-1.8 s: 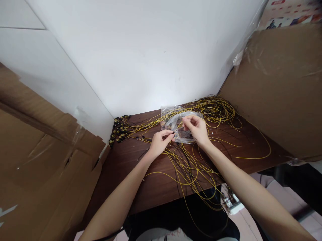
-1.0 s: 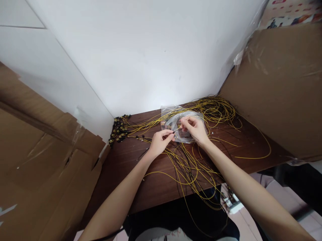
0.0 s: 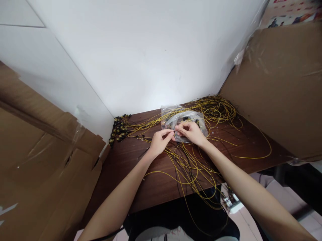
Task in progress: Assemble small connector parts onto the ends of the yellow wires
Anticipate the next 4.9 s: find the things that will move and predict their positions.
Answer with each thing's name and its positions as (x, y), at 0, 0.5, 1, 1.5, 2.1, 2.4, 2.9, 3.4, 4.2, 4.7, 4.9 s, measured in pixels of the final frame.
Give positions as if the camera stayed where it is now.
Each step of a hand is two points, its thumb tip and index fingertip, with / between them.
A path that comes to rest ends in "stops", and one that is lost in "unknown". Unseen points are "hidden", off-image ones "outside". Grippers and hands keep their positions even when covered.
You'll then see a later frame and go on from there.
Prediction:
right hand: (175, 127)/(178, 134) (175, 127)/(177, 134) (176, 125)/(179, 133) (176, 125)/(178, 132) (180, 122)/(181, 129) (180, 121)/(181, 128) (182, 120)/(183, 127) (183, 119)/(183, 126) (181, 122)/(180, 123) (175, 131)/(174, 130) (175, 129)/(175, 128)

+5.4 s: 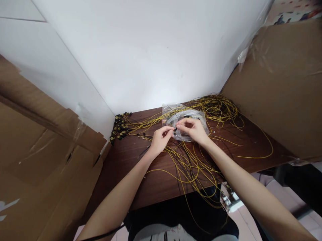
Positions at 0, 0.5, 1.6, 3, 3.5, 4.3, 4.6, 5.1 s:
right hand: (177, 127)/(177, 126) (175, 129)/(176, 130) (176, 128)/(179, 130) (181, 119)/(178, 131) (175, 130)/(174, 129) (193, 119)/(192, 116) (194, 122)/(188, 120) (184, 125)/(182, 124)

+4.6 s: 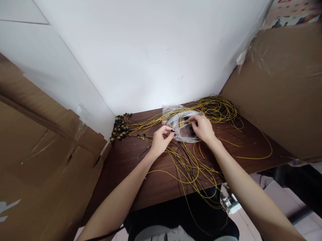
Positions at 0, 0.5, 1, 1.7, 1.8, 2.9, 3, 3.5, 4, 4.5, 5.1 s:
yellow and black wire lead: (181, 127) (180, 128) (179, 130) stops
small yellow connector insert: hidden hidden (179, 123) (173, 129) stops
right hand: (194, 123)/(188, 121) (184, 126)/(182, 124) (181, 124)/(180, 123) (175, 133)/(173, 130) (175, 132)/(173, 130) (175, 131)/(172, 133) (174, 132)/(172, 134) (173, 134)/(173, 133) (173, 135)/(171, 129) stops

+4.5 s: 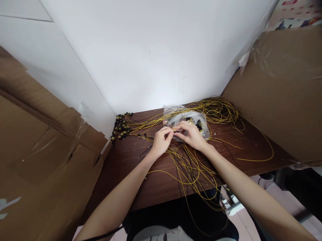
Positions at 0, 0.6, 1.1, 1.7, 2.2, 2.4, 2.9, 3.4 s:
small black connector housing: (174, 131) (174, 130) (172, 128) (169, 125) stops
yellow and black wire lead: (179, 133) (179, 133) (177, 131) (174, 129) stops
small yellow connector insert: (174, 129) (174, 129) (172, 127) (168, 125) stops
left hand: (174, 132)/(177, 134) (173, 131)/(177, 134) (173, 131)/(173, 128) (169, 129)/(168, 126) stops
right hand: (175, 134)/(173, 131) (175, 134)/(173, 130) (177, 133)/(173, 131) (183, 135)/(175, 139) (186, 136)/(181, 142) (185, 137)/(179, 142) (183, 139)/(175, 143) (182, 141)/(174, 143)

